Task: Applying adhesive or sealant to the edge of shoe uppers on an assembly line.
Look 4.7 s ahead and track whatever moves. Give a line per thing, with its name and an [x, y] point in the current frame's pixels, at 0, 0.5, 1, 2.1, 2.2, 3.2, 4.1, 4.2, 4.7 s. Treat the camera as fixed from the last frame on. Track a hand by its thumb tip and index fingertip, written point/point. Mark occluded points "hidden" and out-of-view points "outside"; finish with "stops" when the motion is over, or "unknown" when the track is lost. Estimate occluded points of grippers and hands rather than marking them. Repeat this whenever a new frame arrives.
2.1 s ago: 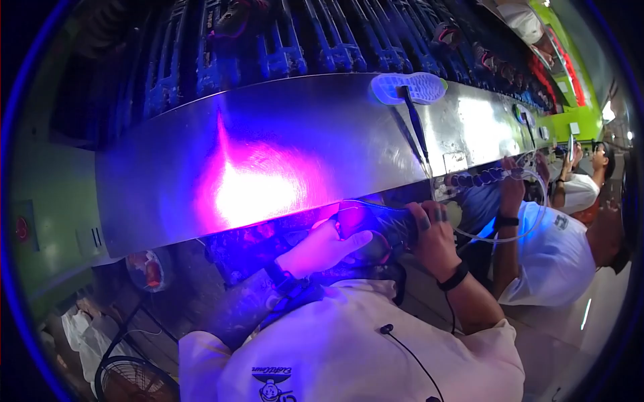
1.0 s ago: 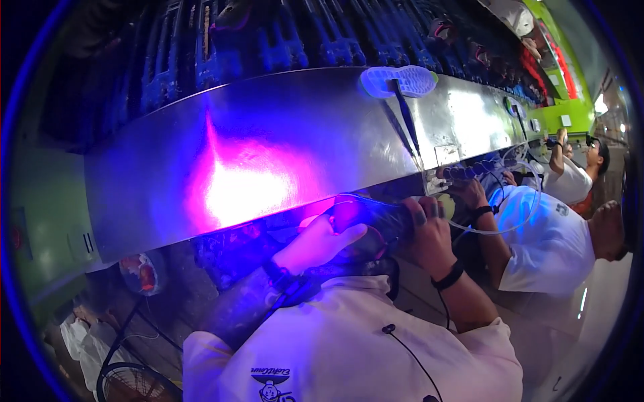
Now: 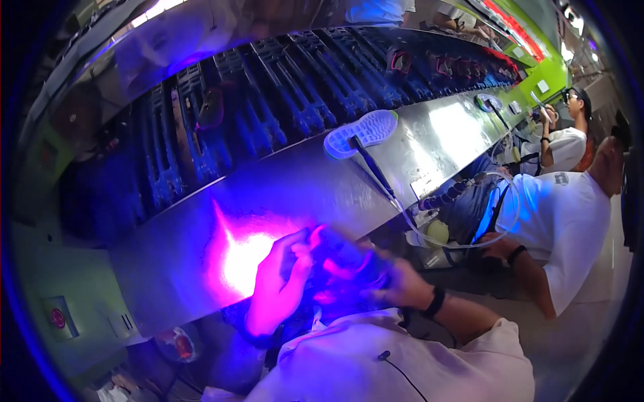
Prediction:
black glue brush with tube: [374, 168] [374, 168] [367, 159] [252, 300] [261, 309] [261, 271] [275, 318] [264, 302] [268, 329]
black shoe upper with pink trim: [340, 266] [235, 274] [213, 273] [199, 317] [200, 319] [244, 325] [234, 331] [231, 332] [218, 337]
left hand: [311, 258]/[305, 235] [174, 269]/[178, 267] [253, 297]/[262, 240] [258, 345]/[165, 316] [263, 339]/[169, 315] [286, 383]/[311, 387] [297, 393]/[297, 391] [295, 395]/[294, 393] [279, 394]/[249, 381]
right hand: [366, 297]/[365, 244] [293, 255]/[287, 227] [365, 172]/[369, 162] [268, 312]/[253, 281] [279, 325]/[263, 292] [271, 277]/[265, 261] [291, 326]/[277, 311] [275, 310]/[265, 294] [282, 338]/[271, 319]

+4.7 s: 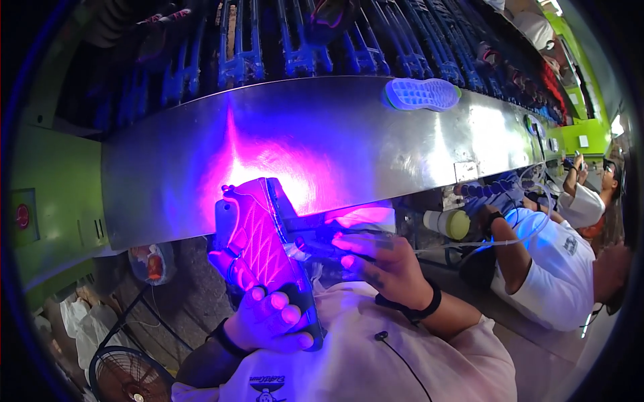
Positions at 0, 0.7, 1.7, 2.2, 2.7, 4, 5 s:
black glue brush with tube: [332, 251] [350, 269] [326, 186] [272, 194] [265, 208] [252, 211] [262, 228]
black shoe upper with pink trim: [264, 251] [266, 243] [247, 180] [220, 217] [236, 241] [211, 239] [188, 219]
left hand: [313, 335]/[307, 313] [305, 283]/[269, 270] [271, 212]/[196, 90] [237, 276]/[177, 173] [246, 317]/[195, 211] [196, 276]/[164, 188] [141, 198]/[148, 169]
right hand: [345, 265]/[338, 240] [372, 288]/[367, 255] [352, 210]/[344, 170] [298, 217]/[288, 182] [292, 235]/[283, 198] [279, 231]/[266, 202] [296, 250]/[275, 218]

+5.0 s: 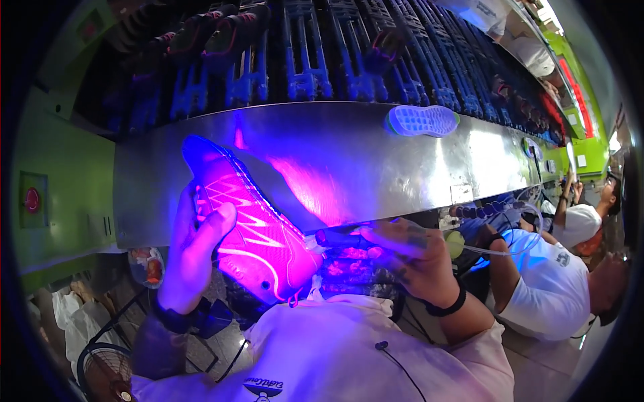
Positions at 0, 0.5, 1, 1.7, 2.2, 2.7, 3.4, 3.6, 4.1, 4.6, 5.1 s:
black glue brush with tube: [347, 239] [346, 236] [343, 242] [338, 253] [334, 255] [312, 228] [359, 161] [361, 160] [363, 159] [357, 153] [273, 213]
black shoe upper with pink trim: [254, 226] [245, 230] [246, 250] [249, 274] [248, 288] [244, 187] [372, 31] [369, 46] stops
black shoe upper with pink trim: [231, 34] [231, 34] [231, 34] [231, 34] [231, 34] [231, 34] [231, 34] [261, 28] [310, 40] stops
black shoe upper with pink trim: [191, 36] [191, 36] [191, 36] [191, 36] [191, 36] [191, 36] [191, 36] [191, 43] [189, 59] [189, 78] [205, 257]
left hand: [225, 206]/[221, 174] [199, 198]/[215, 184] [196, 219]/[231, 207] [273, 340]/[259, 282] [281, 344]/[280, 308] [204, 170]/[235, 162] [357, 55]/[341, 32] [274, 22]/[258, 7] [266, 28]/[254, 18] [152, 77]/[173, 69] [253, 286]/[214, 240]
right hand: [374, 258]/[364, 231] [383, 254]/[371, 226] [387, 240]/[376, 218] [388, 245]/[374, 223] [361, 257]/[355, 236] [320, 250]/[312, 220] [364, 183]/[364, 160] [367, 180]/[369, 158] [368, 177]/[370, 155] [366, 174]/[367, 154] [278, 233]/[273, 206]

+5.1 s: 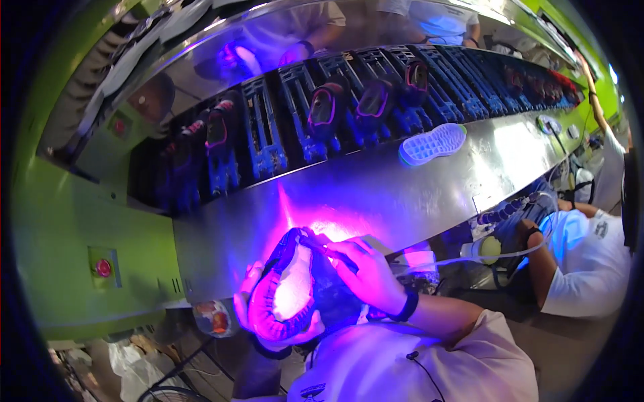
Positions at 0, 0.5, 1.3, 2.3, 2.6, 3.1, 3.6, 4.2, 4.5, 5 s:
black glue brush with tube: [332, 253] [345, 245] [350, 279] [368, 303] [378, 305] [394, 285] [370, 252] [339, 254] [347, 267] [357, 277]
black shoe upper with pink trim: [287, 289] [313, 297] [309, 301] [312, 302] [316, 299] [319, 278] [280, 249] [312, 295] [308, 298] [300, 293]
left hand: [323, 311]/[289, 279] [349, 350]/[356, 343] [343, 370]/[361, 367] [335, 352]/[333, 325] [350, 334]/[334, 308] [369, 302]/[311, 252] [329, 279]/[274, 205] [338, 348]/[302, 275] [330, 345]/[289, 279] [325, 345]/[277, 263]
right hand: [338, 269]/[331, 248] [355, 254]/[350, 237] [361, 291]/[355, 273] [385, 313]/[375, 293] [397, 316]/[388, 294] [415, 296]/[408, 275] [386, 266]/[375, 246] [367, 272]/[358, 246] [372, 282]/[360, 256] [372, 292]/[364, 268]

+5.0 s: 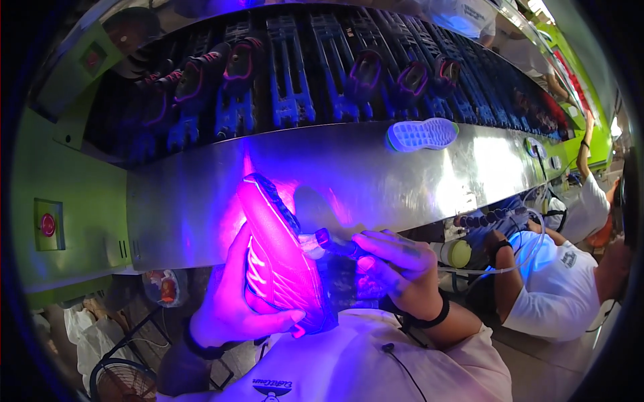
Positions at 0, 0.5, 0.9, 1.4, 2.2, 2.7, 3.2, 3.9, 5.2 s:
black glue brush with tube: [344, 247] [352, 256] [344, 263] [348, 260] [355, 252] [356, 255] [359, 261] [354, 258] [384, 181]
black shoe upper with pink trim: [285, 256] [294, 267] [280, 262] [267, 253] [274, 257] [277, 271] [281, 286] [276, 290] [378, 76]
black shoe upper with pink trim: [241, 60] [241, 60] [241, 60] [241, 60] [241, 60] [241, 60] [241, 60] [241, 60] [304, 66]
left hand: [301, 322]/[257, 221] [305, 310]/[257, 227] [286, 296]/[239, 224] [254, 253]/[229, 211] [226, 237]/[246, 224] [250, 276]/[249, 240] [255, 298]/[300, 295] [254, 307]/[300, 309] [308, 71]/[303, 46]
right hand: [358, 266]/[353, 239] [367, 273]/[364, 247] [362, 278]/[356, 253] [367, 279]/[359, 255] [395, 268]/[380, 242] [397, 258]/[387, 238] [396, 259]/[392, 243] [366, 273]/[359, 252] [393, 196]/[391, 178]

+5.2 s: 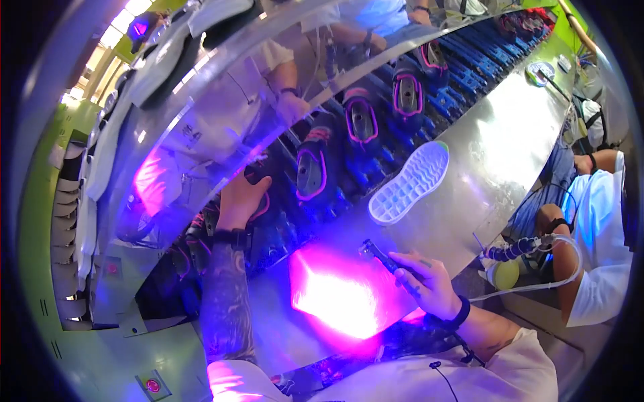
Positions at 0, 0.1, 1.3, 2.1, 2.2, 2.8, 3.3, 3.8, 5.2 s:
black glue brush with tube: [385, 260] [385, 261] [321, 354] [335, 332] [337, 335] [360, 366] [355, 369] [366, 383] [331, 348]
black shoe upper with pink trim: [257, 196] [264, 189] [274, 212] stops
black shoe upper with pink trim: [212, 217] [212, 217] [299, 384] [331, 369] [330, 369] [330, 370] [323, 378] [324, 379] [274, 346]
left hand: [271, 181]/[253, 157] [279, 191]/[260, 164] [344, 386]/[265, 383] outside outside outside outside [375, 398]/outside [290, 382]/[250, 335]
right hand: [399, 271]/[392, 253] [399, 275]/[392, 257] [330, 364]/[319, 348] [345, 341]/[339, 325] [349, 342]/[341, 328] [369, 372]/[358, 359] [368, 372]/[355, 361] [387, 391]/[372, 379] [342, 358]/[333, 344]

